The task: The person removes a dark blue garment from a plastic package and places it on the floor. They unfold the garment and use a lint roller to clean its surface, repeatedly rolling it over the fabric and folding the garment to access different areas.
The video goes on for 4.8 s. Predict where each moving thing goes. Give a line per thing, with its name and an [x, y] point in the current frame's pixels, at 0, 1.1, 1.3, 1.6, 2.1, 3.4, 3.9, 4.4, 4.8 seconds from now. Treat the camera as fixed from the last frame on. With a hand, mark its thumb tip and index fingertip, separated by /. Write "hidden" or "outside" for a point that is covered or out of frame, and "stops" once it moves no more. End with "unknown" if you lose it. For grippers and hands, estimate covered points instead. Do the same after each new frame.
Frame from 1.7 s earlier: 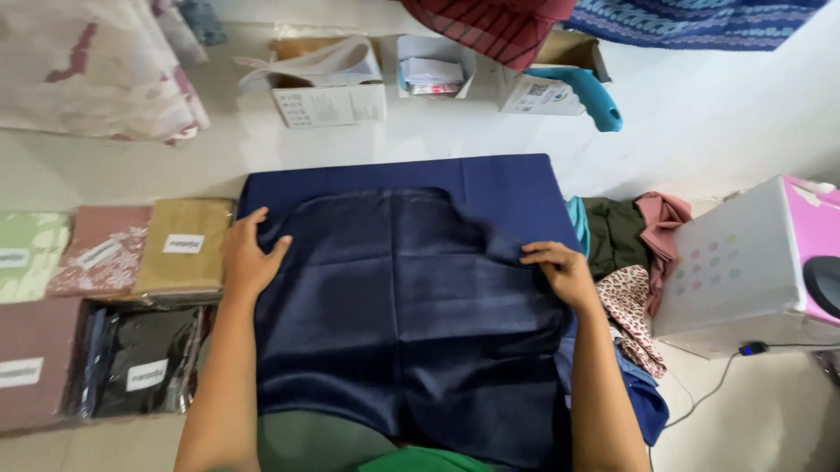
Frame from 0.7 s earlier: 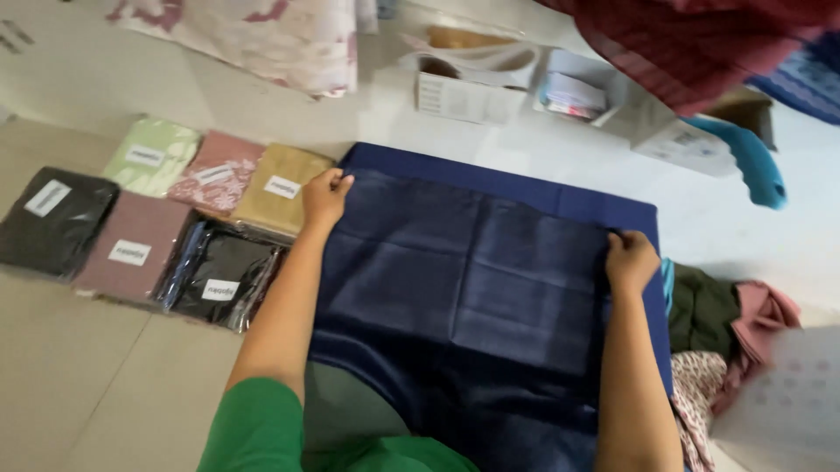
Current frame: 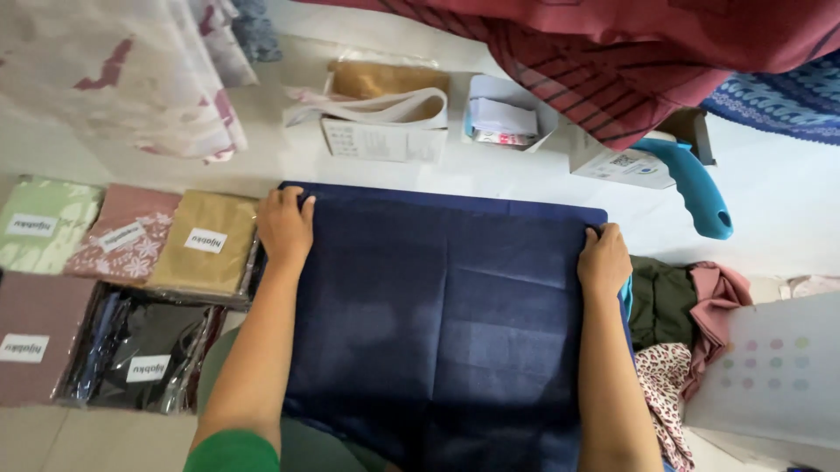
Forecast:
dark blue satin garment: [437, 321] [444, 354] stops
blue lint roller: [685, 170] [685, 170] [659, 151] [703, 198] [338, 335] [351, 245] [467, 337] [449, 276] [516, 371]
left hand: [313, 200]/[299, 194] [332, 268]/[316, 241] [334, 289]/[309, 257] [270, 286]/[264, 261] [233, 310]/[250, 264] [314, 299]/[306, 273] [315, 296]/[304, 269] [316, 299]/[304, 272] [320, 299]/[310, 274]
right hand: [589, 230]/[602, 233] [735, 199]/[703, 190] [655, 163]/[678, 138] [708, 233]/[738, 200] [374, 350]/[366, 323] [369, 275]/[372, 250] [483, 383]/[489, 350] [460, 313]/[467, 283] [528, 427]/[538, 390]

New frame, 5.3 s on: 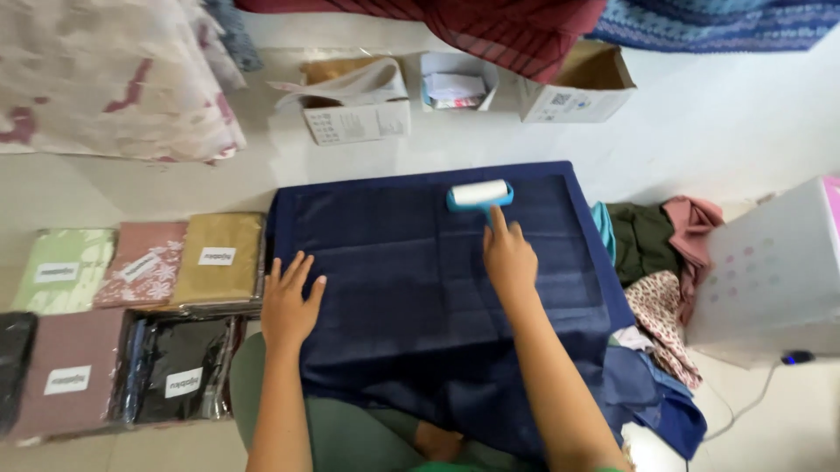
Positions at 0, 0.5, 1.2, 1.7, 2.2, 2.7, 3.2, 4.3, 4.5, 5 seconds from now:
blue lint roller: [482, 199] [561, 280] [573, 299] [575, 198] [605, 292] [649, 168] [569, 72] [618, 99] stops
left hand: [324, 279]/[311, 258] [324, 278]/[312, 258] [322, 283]/[308, 262] [323, 282]/[309, 262] [321, 280]/[308, 259] [316, 278]/[302, 257] [300, 277]/[286, 262] [301, 380]/[284, 388] [304, 377]/[276, 378] [309, 379]/[295, 398]
right hand: [489, 229]/[493, 208] [572, 324]/[575, 295] [588, 352]/[597, 321] [579, 228]/[591, 208] [611, 344]/[625, 316] [679, 232]/[689, 199] [580, 96]/[614, 52] [602, 344]/[608, 350] [612, 338]/[612, 339] [616, 335]/[611, 337]

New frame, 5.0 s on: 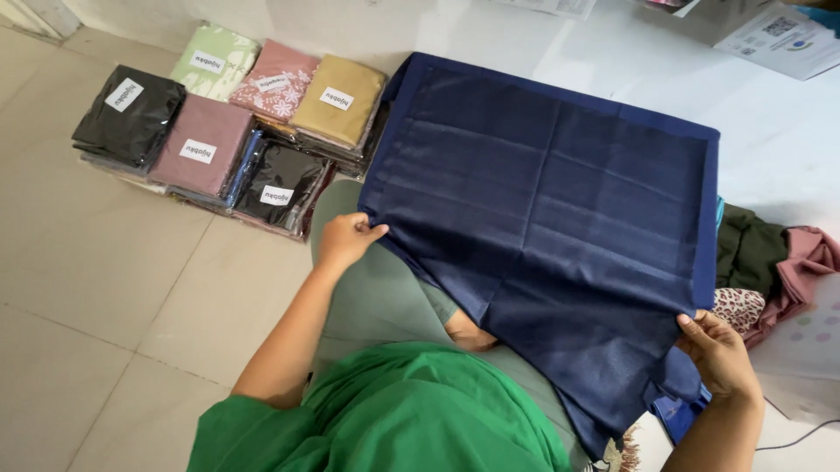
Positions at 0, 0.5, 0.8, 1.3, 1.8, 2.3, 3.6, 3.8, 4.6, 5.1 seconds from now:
dark blue satin garment: [528, 229] [544, 244] [590, 210] [561, 181] [555, 201] [574, 178] [558, 200] [562, 199] [545, 217] [552, 204]
left hand: [383, 230]/[366, 241] [363, 191]/[364, 189] [407, 54]/[409, 62] [441, 38]/[433, 45] [443, 53]/[424, 44] [494, 213]/[534, 195] [431, 244]/[431, 236] [423, 228]/[422, 218] [381, 227]/[371, 229] [451, 188]/[449, 155]
right hand: [688, 319]/[682, 319] [752, 297]/[746, 297] outside [749, 122]/[748, 126] [758, 168]/[770, 169] [713, 304]/[720, 306] [726, 292]/[733, 289] [735, 293]/[743, 289] [700, 312]/[704, 301] [613, 246]/[624, 219]

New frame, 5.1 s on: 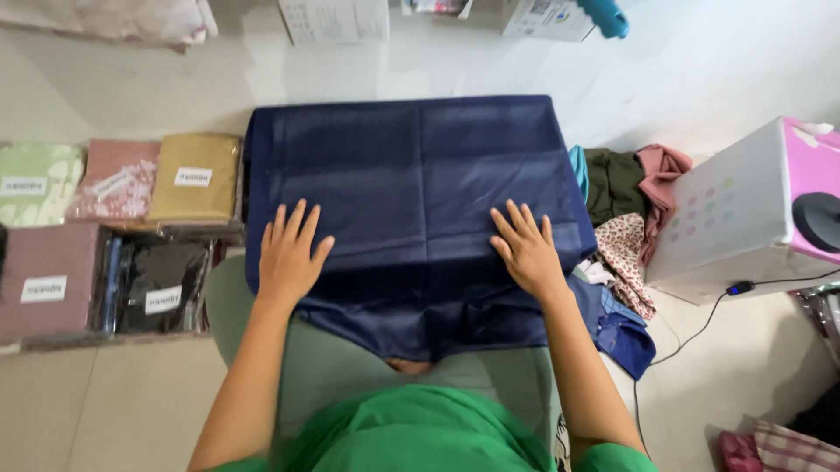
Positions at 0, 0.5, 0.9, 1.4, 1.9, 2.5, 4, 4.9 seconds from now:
blue lint roller: [604, 14] [604, 14] outside [358, 230] [290, 160] [367, 159] [469, 238] [502, 209]
left hand: [329, 240]/[316, 210] [292, 197]/[281, 170] [243, 190]/[258, 174] [219, 197]/[244, 174] [228, 201]/[241, 169] [312, 205]/[285, 179] [316, 209]/[290, 184] [311, 212]/[286, 185]
right hand: [494, 239]/[494, 212] [654, 86]/[643, 91] [607, 7]/outside [389, 260]/[377, 235] [313, 184]/[304, 161] [383, 194]/[384, 166] [488, 288]/[486, 255] [517, 262]/[524, 224]

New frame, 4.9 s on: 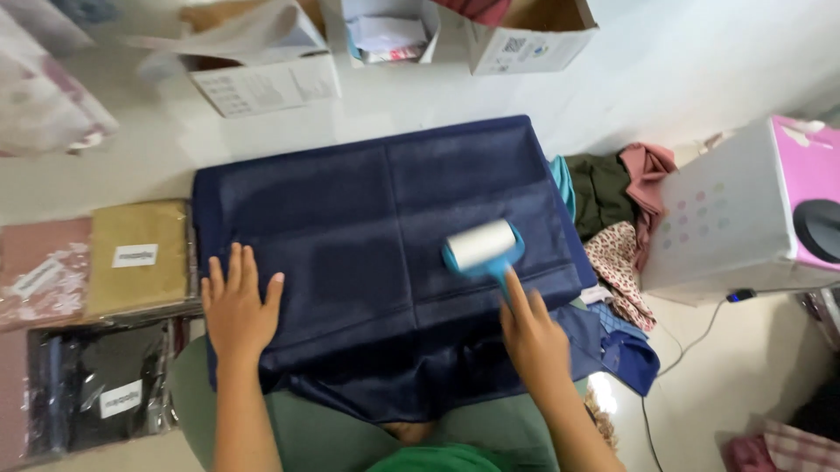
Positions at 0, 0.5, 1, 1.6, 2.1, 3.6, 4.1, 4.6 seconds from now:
blue lint roller: [486, 253] [511, 160] [549, 247] [545, 144] [576, 128] hidden hidden [571, 46]
left hand: [277, 279]/[244, 251] [280, 281]/[246, 253] [277, 282]/[244, 256] [280, 278]/[246, 252] [276, 275]/[239, 249] [241, 388]/[245, 385] [265, 380]/[246, 401] [193, 302]/[198, 293]
right hand: [508, 308]/[511, 270] [519, 199]/[530, 170] [569, 296]/[577, 263] [551, 178]/[565, 152] [619, 173]/[614, 139] [583, 300]/[579, 300] [564, 313]/[560, 305] [627, 207]/[633, 205]

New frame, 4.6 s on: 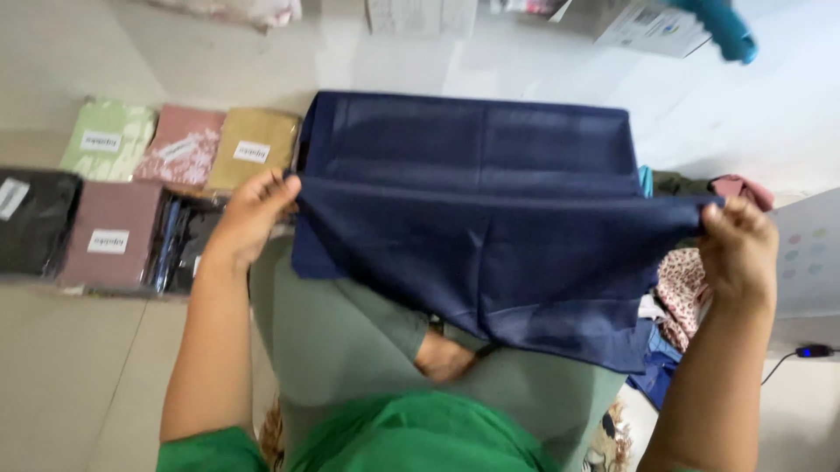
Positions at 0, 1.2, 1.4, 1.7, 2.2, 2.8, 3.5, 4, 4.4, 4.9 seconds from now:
dark blue satin garment: [483, 229] [474, 204] [478, 192] [483, 191] [478, 199] [483, 190] stops
blue lint roller: [719, 24] [719, 24] [719, 24] [719, 24] [719, 24] [719, 24] outside [403, 183] [364, 131] [460, 194]
left hand: [292, 186]/[296, 182] [327, 100]/[308, 96] [310, 175]/[287, 195] [327, 263]/[316, 274] [340, 274]/[336, 273] [309, 260]/[308, 262] [340, 170]/[337, 160] [346, 181]/[339, 152] [360, 189]/[329, 150] [366, 194]/[352, 167]
right hand: [713, 207]/[721, 205] [657, 130]/[671, 126] [663, 212]/[667, 210] [645, 277]/[656, 267] [647, 279]/[656, 264] [649, 270]/[667, 258] [721, 30]/outside [427, 213]/[420, 192] [382, 157]/[380, 138] [478, 232]/[475, 207]

